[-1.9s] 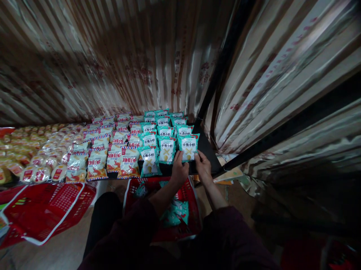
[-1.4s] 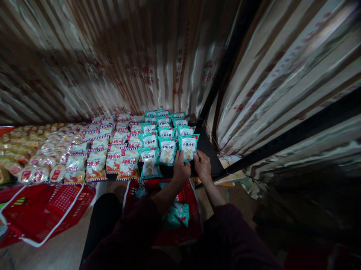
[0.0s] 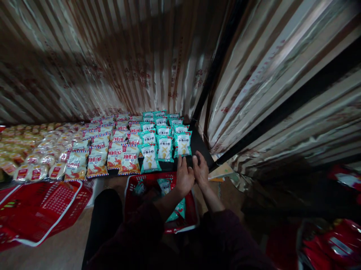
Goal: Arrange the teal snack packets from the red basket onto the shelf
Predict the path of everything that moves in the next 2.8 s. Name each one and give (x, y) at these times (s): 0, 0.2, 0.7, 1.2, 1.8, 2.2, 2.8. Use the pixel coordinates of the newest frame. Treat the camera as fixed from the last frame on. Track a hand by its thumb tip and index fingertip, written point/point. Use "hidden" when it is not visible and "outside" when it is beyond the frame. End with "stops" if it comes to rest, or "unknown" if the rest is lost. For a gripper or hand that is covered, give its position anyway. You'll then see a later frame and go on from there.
left hand: (190, 168)/(187, 156) (187, 174)/(184, 161) (181, 176)/(179, 165) (181, 168)/(179, 156) (176, 174)/(175, 163) (179, 168)/(179, 157) (175, 172)/(176, 161)
right hand: (195, 157)/(196, 151) (198, 163)/(197, 157) (202, 164)/(199, 158) (208, 154)/(205, 149) (196, 153)/(193, 149) (198, 147)/(195, 145) (196, 152)/(193, 150)

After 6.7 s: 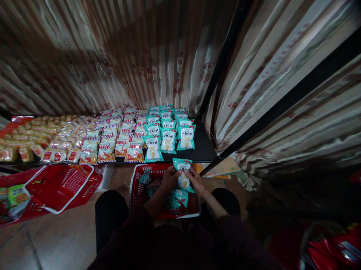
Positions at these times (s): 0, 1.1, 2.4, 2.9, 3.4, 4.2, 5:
teal snack packet: (183, 175) (181, 169) (184, 167) (180, 159) (183, 155) (184, 152) (182, 152)
left hand: (183, 171)/(181, 169) (177, 165)/(176, 163) (181, 170)/(180, 163) (178, 162)/(175, 157) (179, 158)/(174, 153) (178, 156)/(178, 151) (185, 157)/(181, 150)
right hand: (184, 172)/(182, 166) (185, 169)/(184, 162) (191, 154)/(191, 157) (190, 162)/(187, 159) (188, 161)/(189, 157) (188, 164)/(191, 155) (185, 167)/(185, 157)

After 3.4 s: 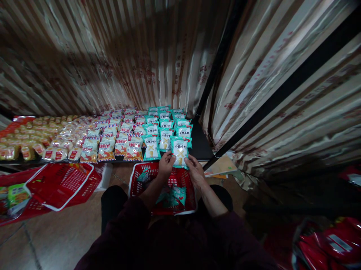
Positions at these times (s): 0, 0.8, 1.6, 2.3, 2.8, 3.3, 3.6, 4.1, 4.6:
teal snack packet: (180, 152) (180, 150) (179, 149) (177, 154) (181, 160) (182, 162) (180, 159) stops
left hand: (176, 156)/(172, 152) (175, 154)/(176, 149) (182, 155)/(179, 149) (178, 158)/(178, 154) (179, 164)/(181, 159) (179, 165)/(182, 161) (178, 162)/(179, 158) (179, 161)/(181, 156) (182, 163)/(178, 155)

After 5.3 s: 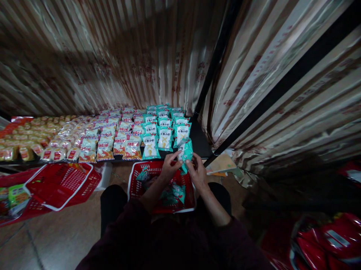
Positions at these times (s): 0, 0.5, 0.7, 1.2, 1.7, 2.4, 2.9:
teal snack packet: (185, 154) (188, 154) (191, 154) (191, 153) (190, 151) (202, 141) (203, 136)
left hand: (181, 162)/(180, 152) (180, 163)/(183, 153) (181, 162)/(180, 151) (186, 163)/(181, 152) (184, 160)/(181, 150) (197, 151)/(193, 142) (199, 146)/(195, 138)
right hand: (187, 160)/(190, 153) (189, 160)/(193, 152) (192, 160)/(194, 152) (195, 159)/(197, 151) (191, 157)/(195, 149) (204, 146)/(207, 140) (206, 142)/(208, 137)

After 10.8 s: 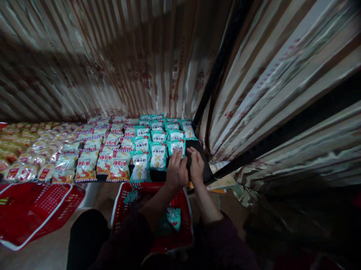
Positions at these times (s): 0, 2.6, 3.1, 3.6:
teal snack packet: (172, 219) (160, 217) (164, 204) (170, 203)
left hand: (185, 166)/(187, 157) (143, 197)/(151, 200) (159, 203)/(157, 202) (164, 201)/(162, 203)
right hand: (194, 152)/(190, 148) (164, 204)/(164, 207) (169, 202)/(168, 205) (176, 199)/(175, 202)

